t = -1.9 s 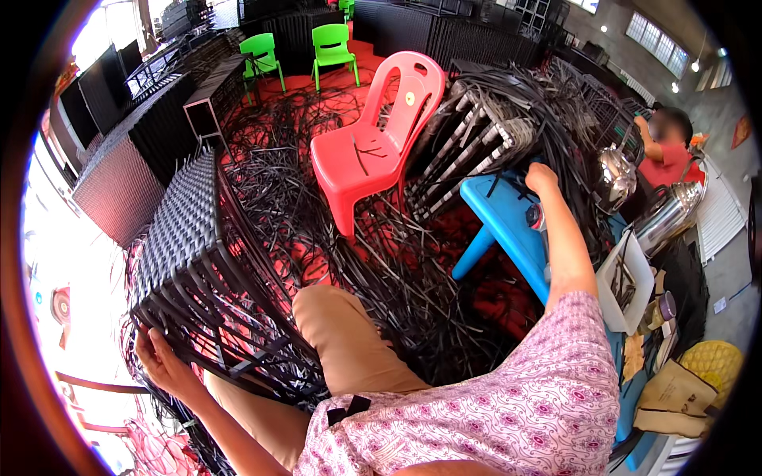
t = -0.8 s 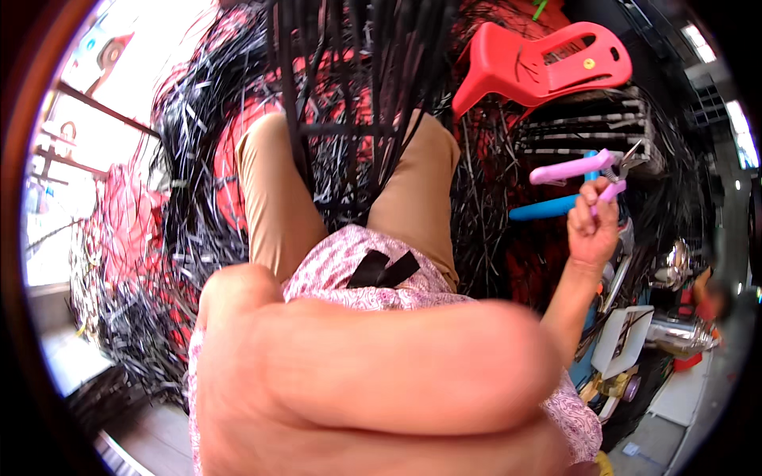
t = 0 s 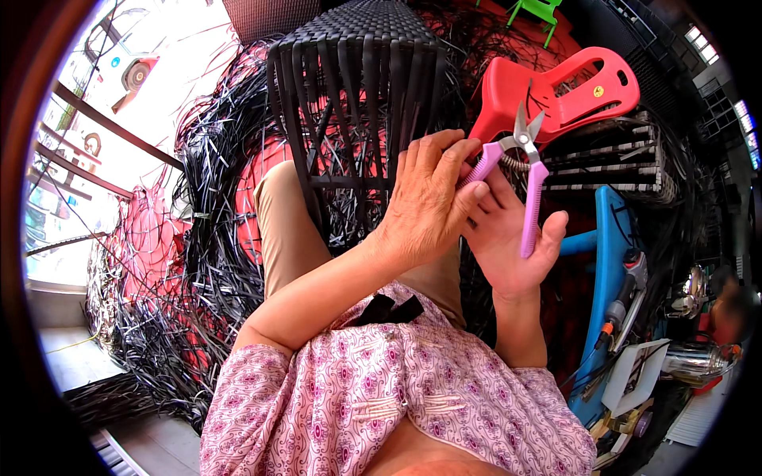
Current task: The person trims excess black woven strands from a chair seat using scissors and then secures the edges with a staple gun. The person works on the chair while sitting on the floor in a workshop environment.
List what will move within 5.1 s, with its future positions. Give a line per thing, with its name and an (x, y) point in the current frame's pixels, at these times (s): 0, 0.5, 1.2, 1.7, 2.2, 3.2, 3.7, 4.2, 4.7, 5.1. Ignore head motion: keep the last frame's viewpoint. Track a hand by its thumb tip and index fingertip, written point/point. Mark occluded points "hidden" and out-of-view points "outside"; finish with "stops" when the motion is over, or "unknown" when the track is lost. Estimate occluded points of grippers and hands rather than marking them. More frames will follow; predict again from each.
pink-handled scissors: (516, 152) (466, 158) (494, 85) (473, 75) (463, 58) (449, 68) (459, 65) (442, 54) (445, 58) (466, 50)
left hand: (478, 187)/(472, 141) (414, 136)/(400, 112) (424, 85)/(432, 94) (421, 78)/(435, 88) (419, 76)/(436, 85) (395, 102)/(397, 95) (405, 78)/(414, 93) (396, 64)/(410, 75) (404, 78)/(417, 88) (432, 165)/(404, 167)
right hand: (576, 215)/(483, 159) (492, 202)/(443, 167) (490, 124)/(513, 65) (502, 109)/(500, 49) (497, 56)/(479, 22) (479, 84)/(470, 32) (485, 80)/(476, 28) (478, 48)/(454, 12) (480, 53)/(468, 27) (487, 68)/(487, 13)

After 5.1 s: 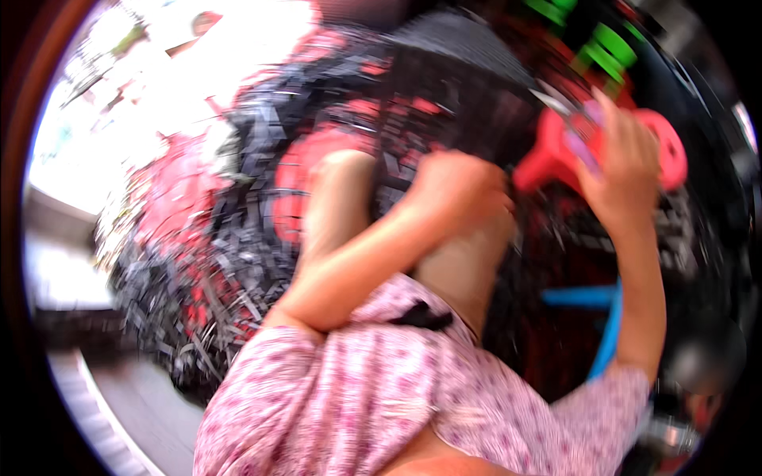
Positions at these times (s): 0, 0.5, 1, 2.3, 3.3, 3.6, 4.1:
pink-handled scissors: (574, 121) (543, 138) (536, 131) (535, 116) (532, 108) (525, 105) (562, 140)
black woven chair frame: (452, 109) (452, 109) (456, 124) (464, 125) (464, 122) (467, 122) (472, 131)
left hand: (512, 208)/(486, 201) (509, 155)/(505, 152) (479, 133)/(470, 114) (498, 106)/(502, 113) (503, 124)/(502, 132) (498, 121)/(497, 122) (506, 188)/(506, 184)
right hand: (585, 141)/(601, 97) (563, 154)/(571, 104) (558, 153)/(566, 107) (554, 134)/(561, 87) (553, 113)/(556, 90) (551, 106)/(554, 81) (576, 159)/(589, 109)

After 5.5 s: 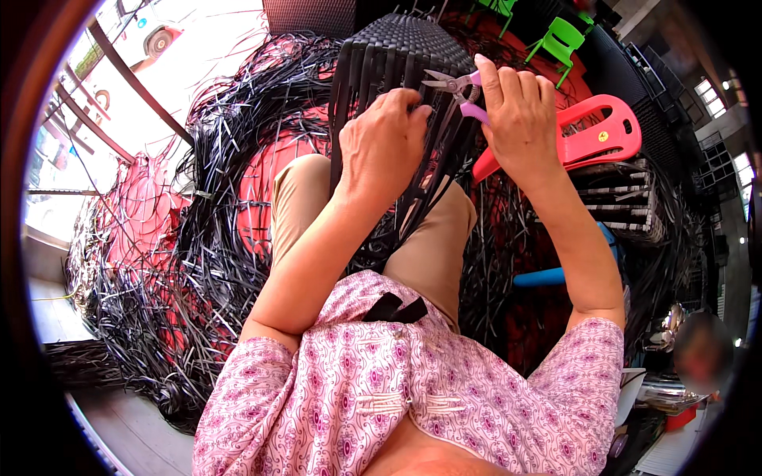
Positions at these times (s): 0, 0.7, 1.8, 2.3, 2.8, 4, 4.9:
pink-handled scissors: (464, 89) (463, 88) (449, 71) (449, 77) (448, 71) (431, 80) (448, 74)
black woven chair frame: (401, 107) (402, 108) (400, 98) (394, 96) (393, 95) (386, 89) (371, 142)
left hand: (432, 108)/(412, 99) (414, 92)/(402, 88) (402, 73)/(417, 82) (409, 80)/(422, 84) (416, 81)/(425, 87) (398, 100)/(378, 100) (364, 58)/(354, 61)
right hand: (490, 96)/(483, 59) (486, 95)/(483, 57) (490, 67)/(471, 36) (485, 81)/(486, 61) (484, 69)/(481, 61) (464, 82)/(453, 45) (475, 98)/(468, 44)

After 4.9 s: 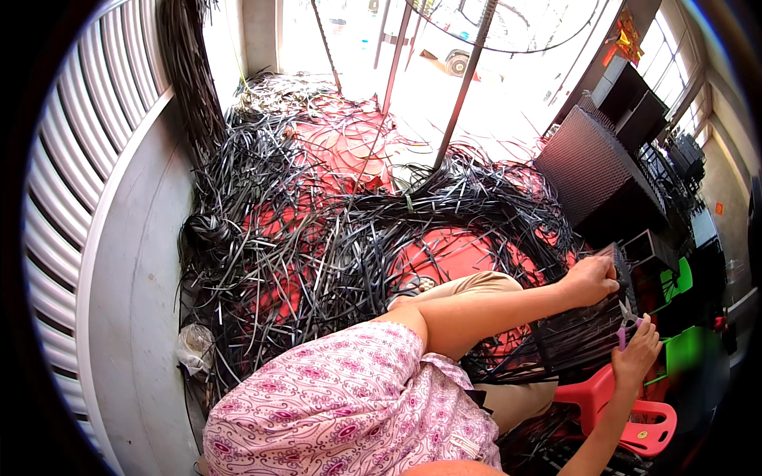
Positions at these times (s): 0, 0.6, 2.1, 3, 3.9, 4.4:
left hand: (616, 282)/(610, 277) (581, 271)/(582, 269) (247, 18)/(288, 4) (227, 29)/(269, 1) (261, 15)/(298, 21) (354, 68)/(384, 79)

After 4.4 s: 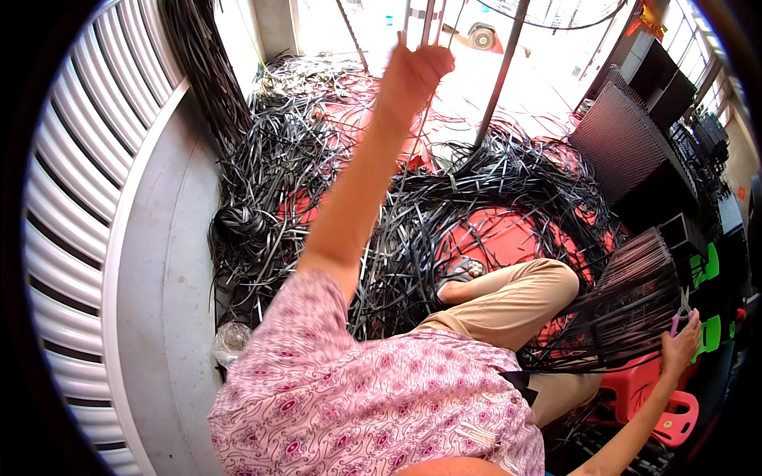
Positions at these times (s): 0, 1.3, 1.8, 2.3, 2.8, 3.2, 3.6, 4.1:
pink-handled scissors: (683, 312) (683, 315) (682, 333) (676, 314) (677, 315) (677, 315) (674, 306) (673, 308)
black woven chair frame: (621, 300) (621, 300) (621, 300) (629, 308) (634, 311) (641, 313) (641, 308) (645, 306)
left hand: (407, 41)/(443, 53) (625, 463)/(640, 453) outside (649, 314)/(638, 298) (663, 297)/(661, 304) (669, 289)/(669, 297) (669, 293)/(668, 301) (666, 295)/(664, 302)
right hand: (675, 334)/(698, 309) (665, 338)/(697, 318) (666, 345)/(698, 323) (670, 333)/(694, 304) (671, 338)/(696, 305) (674, 337)/(696, 305) (670, 327)/(691, 302) (671, 323)/(683, 318)

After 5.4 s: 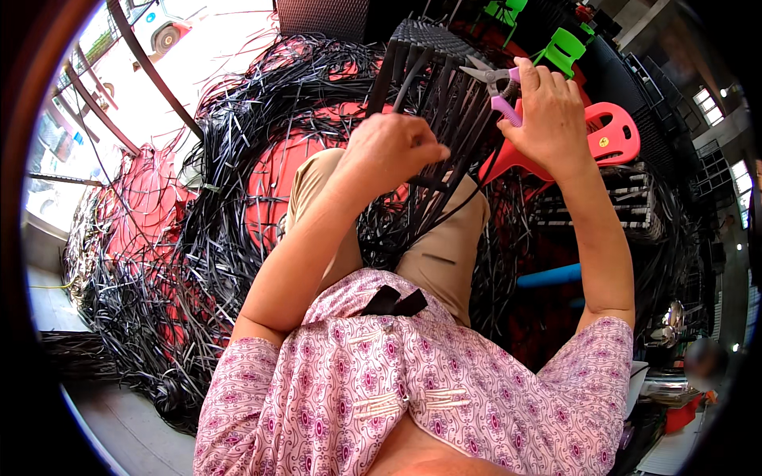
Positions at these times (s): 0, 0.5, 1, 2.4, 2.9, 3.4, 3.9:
pink-handled scissors: (498, 83) (491, 73) (484, 68) (446, 61) (443, 72) (474, 73) (448, 71)
left hand: (444, 150)/(420, 153) (408, 115)/(389, 112) (440, 114)/(419, 103) (418, 64)/(422, 66) (415, 77)/(420, 86) (417, 154)/(401, 152) (408, 98)/(410, 103)
right hand: (509, 110)/(520, 63) (484, 119)/(511, 62) (474, 114)/(501, 57) (479, 74)/(471, 40) (469, 82)/(474, 69) (496, 104)/(496, 50) (471, 86)/(470, 50)

